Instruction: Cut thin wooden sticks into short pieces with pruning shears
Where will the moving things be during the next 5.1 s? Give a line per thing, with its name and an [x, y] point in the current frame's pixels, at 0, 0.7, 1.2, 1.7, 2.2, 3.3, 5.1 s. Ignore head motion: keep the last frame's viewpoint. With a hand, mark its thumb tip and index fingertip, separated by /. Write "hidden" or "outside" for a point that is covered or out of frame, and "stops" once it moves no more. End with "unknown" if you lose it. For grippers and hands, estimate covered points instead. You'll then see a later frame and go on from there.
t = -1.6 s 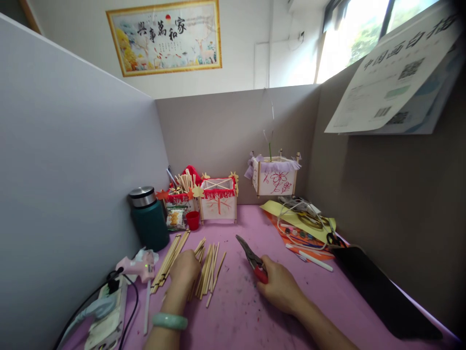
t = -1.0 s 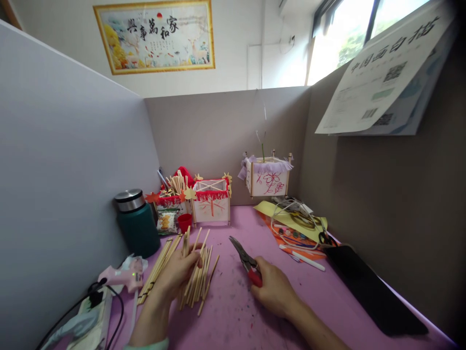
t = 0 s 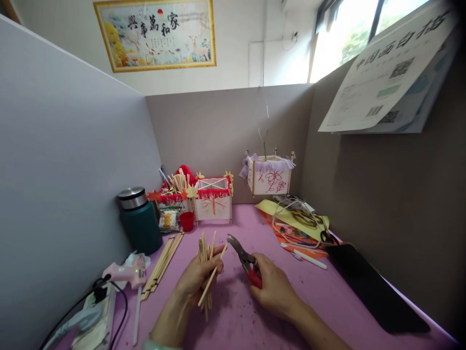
bunch of thin wooden sticks: [208, 266] [210, 267] [209, 265] [214, 264] [218, 279] [213, 271] hidden
left hand: [221, 260]/[222, 247] [226, 259]/[225, 250] [223, 257]/[224, 249] [228, 250]/[229, 247] [240, 287]/[244, 289] [225, 263]/[227, 249] unknown
right hand: [256, 284]/[249, 264] [254, 284]/[253, 275] [257, 277]/[256, 271] [243, 274]/[246, 270] [258, 300]/[251, 284] [254, 282]/[256, 271] [257, 285]/[255, 273]

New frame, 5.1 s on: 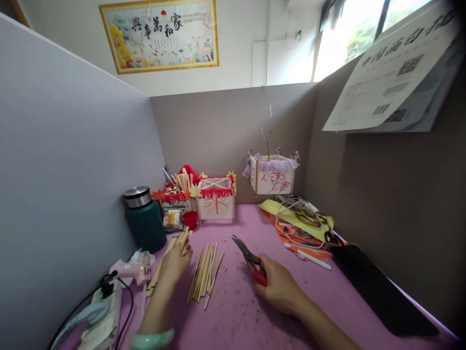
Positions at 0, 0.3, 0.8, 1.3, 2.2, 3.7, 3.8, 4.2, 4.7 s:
bunch of thin wooden sticks: hidden [192, 261] [190, 257] [208, 263] stops

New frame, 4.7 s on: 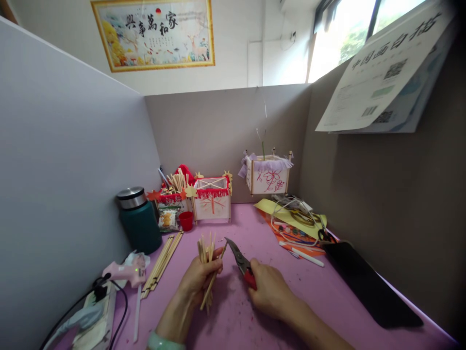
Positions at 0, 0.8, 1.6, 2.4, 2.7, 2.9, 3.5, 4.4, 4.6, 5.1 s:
red-handled pruning shears: [243, 264] [267, 247] [247, 257] [244, 260] stops
bunch of thin wooden sticks: [207, 265] [196, 260] [206, 262] stops
left hand: [225, 261]/[225, 250] [214, 244]/[216, 241] [220, 253]/[224, 246] [222, 255]/[225, 247] [223, 258]/[226, 248] [223, 257]/[224, 248] [221, 255]/[223, 245] [221, 255]/[223, 245] [221, 255]/[223, 246] [226, 253]/[224, 245]
right hand: [254, 287]/[252, 277] [257, 269]/[258, 263] [251, 278]/[251, 265] [248, 283]/[247, 263] [253, 283]/[249, 268] [253, 281]/[250, 271] [250, 286]/[245, 256] [253, 284]/[249, 270] stops

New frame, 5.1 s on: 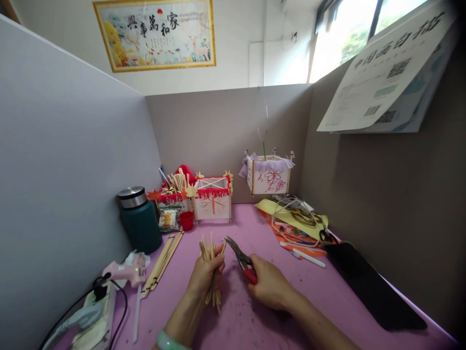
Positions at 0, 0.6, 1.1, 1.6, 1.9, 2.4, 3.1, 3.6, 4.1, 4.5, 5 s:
red-handled pruning shears: [243, 260] [244, 262] [244, 261] [250, 250] [243, 260] [242, 261] [253, 252] [250, 255] [246, 257] [245, 260] [244, 263]
bunch of thin wooden sticks: [210, 263] [212, 265] [211, 265] [211, 264] [208, 263] [209, 264] [206, 260] [191, 263] [191, 262] [195, 262] [200, 265]
left hand: [226, 253]/[225, 245] [228, 254]/[228, 247] [228, 256]/[229, 249] [228, 256]/[230, 248] [224, 255]/[226, 246] [225, 255]/[226, 246] [218, 251]/[221, 243] [196, 262]/[195, 267] [202, 262]/[196, 268] [213, 255]/[211, 263] [217, 255]/[218, 267]
right hand: [252, 285]/[249, 272] [252, 290]/[247, 274] [257, 284]/[250, 271] [256, 272]/[252, 261] [252, 284]/[246, 263] [252, 286]/[248, 270] [254, 274]/[253, 264] [251, 279]/[251, 269] [251, 284]/[250, 272] [251, 287]/[249, 273] [251, 290]/[249, 277]

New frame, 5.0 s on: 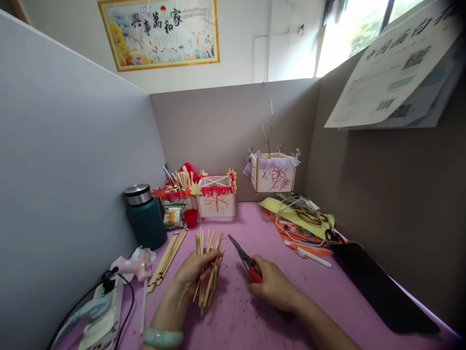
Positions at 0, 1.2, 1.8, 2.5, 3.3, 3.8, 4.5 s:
bunch of thin wooden sticks: [204, 262] hidden [206, 264] [212, 266] [210, 265] [211, 265] [213, 262]
right hand: [255, 288]/[252, 274] [253, 292]/[251, 278] [254, 290]/[251, 276] [257, 286]/[253, 272] [256, 284]/[253, 271] [258, 286]/[255, 275] [238, 281]/[243, 273]

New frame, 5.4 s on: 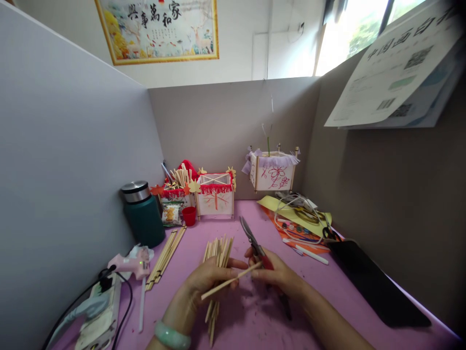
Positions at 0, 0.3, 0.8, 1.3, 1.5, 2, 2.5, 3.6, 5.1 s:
red-handled pruning shears: [258, 250] [258, 247] [251, 255] [250, 254] [253, 253] [252, 256] [254, 250] [254, 251] [248, 256]
bunch of thin wooden sticks: [217, 273] [212, 264] [211, 262] [211, 263] [210, 262] [210, 261] [191, 244] [202, 259] [211, 264]
left hand: [239, 273]/[246, 267] [228, 257]/[233, 250] [227, 254]/[230, 244] [227, 254]/[229, 245] [226, 256]/[229, 245] [224, 254]/[228, 244] [199, 249]/[198, 252] [219, 254]/[222, 248] [233, 260]/[228, 251]
right hand: [254, 275]/[251, 260] [255, 267]/[254, 251] [256, 277]/[253, 259] [259, 276]/[258, 271] [259, 277]/[258, 269] [257, 277]/[255, 266] [257, 272]/[256, 260] [257, 274]/[253, 255] [257, 278]/[250, 258]

